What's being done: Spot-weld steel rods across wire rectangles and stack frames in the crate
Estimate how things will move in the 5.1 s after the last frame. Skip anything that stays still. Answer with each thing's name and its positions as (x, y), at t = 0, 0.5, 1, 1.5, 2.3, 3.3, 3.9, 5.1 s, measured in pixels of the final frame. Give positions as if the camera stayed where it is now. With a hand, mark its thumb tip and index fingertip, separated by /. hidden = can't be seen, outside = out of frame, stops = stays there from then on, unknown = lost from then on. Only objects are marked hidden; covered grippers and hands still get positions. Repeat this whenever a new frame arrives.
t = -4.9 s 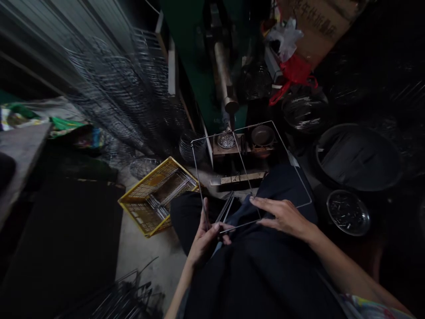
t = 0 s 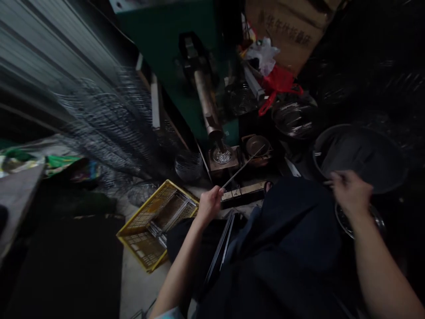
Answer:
wire rectangle frame: (243, 167) (228, 165) (225, 160) (222, 157) (219, 158) (225, 148) (232, 173) hidden
short steel pin: (328, 183) (230, 170) (227, 165) (224, 162) (223, 160) (227, 154) hidden hidden
left hand: (223, 191)/(220, 200) (215, 191)/(215, 200) (212, 189)/(213, 198) (211, 186)/(212, 196) (209, 184)/(210, 195) (211, 173)/(211, 183) (214, 189)/(213, 194) (160, 265)/(165, 271)
right hand: (330, 180)/(330, 178) (229, 169)/(233, 174) (226, 164)/(230, 168) (225, 161)/(229, 166) (223, 160)/(228, 164) (228, 153)/(232, 156) (229, 229)/(235, 230) (229, 238)/(231, 238)

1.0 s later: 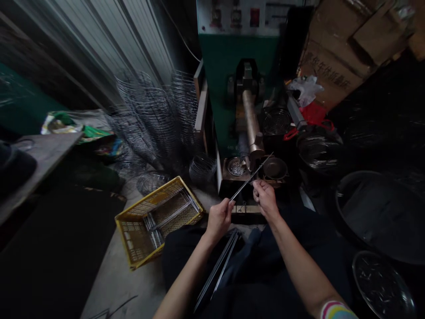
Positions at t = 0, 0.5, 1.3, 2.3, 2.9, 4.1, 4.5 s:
wire rectangle frame: (251, 177) (250, 173) (248, 173) (255, 166) (257, 193) hidden hidden
short steel pin: (252, 183) (251, 179) (250, 177) (255, 171) hidden hidden hidden
left hand: (233, 202)/(230, 213) (232, 200)/(230, 210) (232, 198)/(229, 208) (236, 186)/(232, 197) (235, 203)/(231, 208) (153, 267)/(155, 275) outside
right hand: (253, 182)/(254, 187) (253, 178)/(254, 184) (251, 177)/(253, 181) (257, 171)/(258, 175) (237, 251)/(243, 255) (231, 260)/(233, 261) (242, 256)/(241, 255)

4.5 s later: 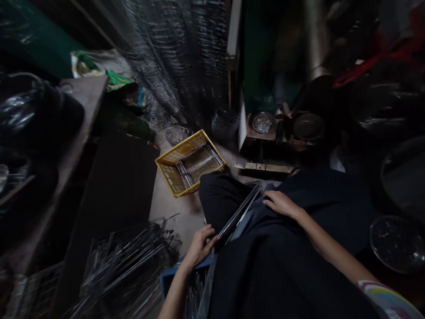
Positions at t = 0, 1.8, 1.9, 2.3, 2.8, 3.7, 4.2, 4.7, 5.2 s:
wire rectangle frame: (238, 215) (288, 191) (284, 194) (271, 191) (258, 180) (266, 181) (266, 181) (270, 177) (285, 178)
straight steel cross rod: hidden hidden hidden (402, 173) (367, 176) (306, 174) (306, 174) (295, 171) (281, 176)
left hand: (220, 236)/(215, 244) (244, 210)/(239, 200) (247, 218)/(241, 202) (234, 217)/(226, 199) (231, 212)/(218, 194) (235, 212)/(222, 194) (235, 212)/(223, 194) (237, 210)/(225, 192) (245, 208)/(234, 190)
right hand: (264, 200)/(263, 199) (401, 188)/(407, 185) unknown

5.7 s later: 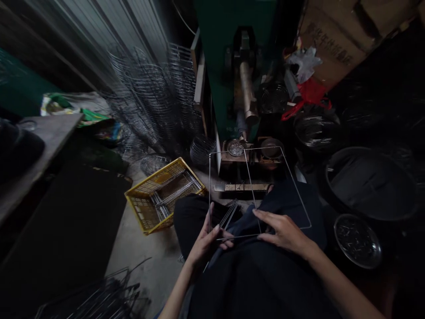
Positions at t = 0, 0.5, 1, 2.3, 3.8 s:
wire rectangle frame: (255, 191) (257, 189) (258, 189) (257, 186) (240, 119)
straight steel cross rod: (252, 188) (254, 186) (256, 185) (255, 183) (236, 116)
left hand: (219, 225)/(210, 209) (221, 230)/(210, 208) (221, 231)/(209, 210) (222, 228)/(210, 208) (217, 143)/(207, 134)
right hand: (262, 236)/(252, 211) (265, 238)/(256, 212) (267, 237)/(258, 212) (264, 236)/(257, 210) (254, 141)/(255, 128)

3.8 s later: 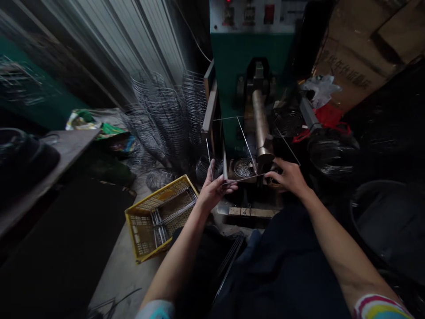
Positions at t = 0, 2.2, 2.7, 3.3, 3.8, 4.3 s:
wire rectangle frame: (251, 149) (278, 205) (277, 202) (259, 188) (260, 183) (260, 178)
straight steel cross rod: (247, 145) (286, 216) hidden hidden hidden hidden
short steel pin: hidden hidden (301, 221) (260, 197) (258, 189) (259, 185)
left hand: (224, 177)/(214, 162) (251, 218)/(248, 218) (251, 214)/(248, 218) (234, 209)/(234, 213) (236, 207)/(236, 212) (238, 203)/(239, 208)
right hand: (266, 173)/(268, 158) (421, 298)/(412, 295) (313, 224)/(307, 220) (260, 196)/(259, 198) (259, 190)/(259, 194) (260, 184)/(260, 189)

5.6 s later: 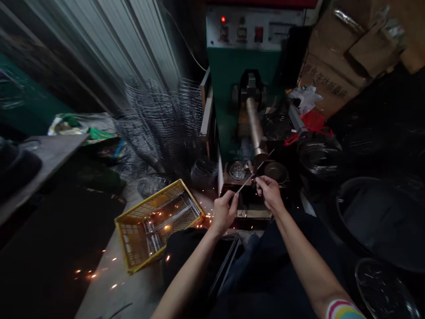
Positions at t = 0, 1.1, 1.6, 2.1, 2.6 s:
wire rectangle frame: (254, 174) (254, 172) (259, 188) (103, 224) hidden
left hand: (238, 196)/(237, 203) (244, 190)/(244, 198) (236, 205)/(234, 211) (89, 241)/(101, 243) (150, 265)/(151, 273)
right hand: (256, 178)/(259, 186) (259, 172)/(262, 178) (257, 232)/(260, 239) (244, 260)/(244, 260) (243, 256)/(244, 257)

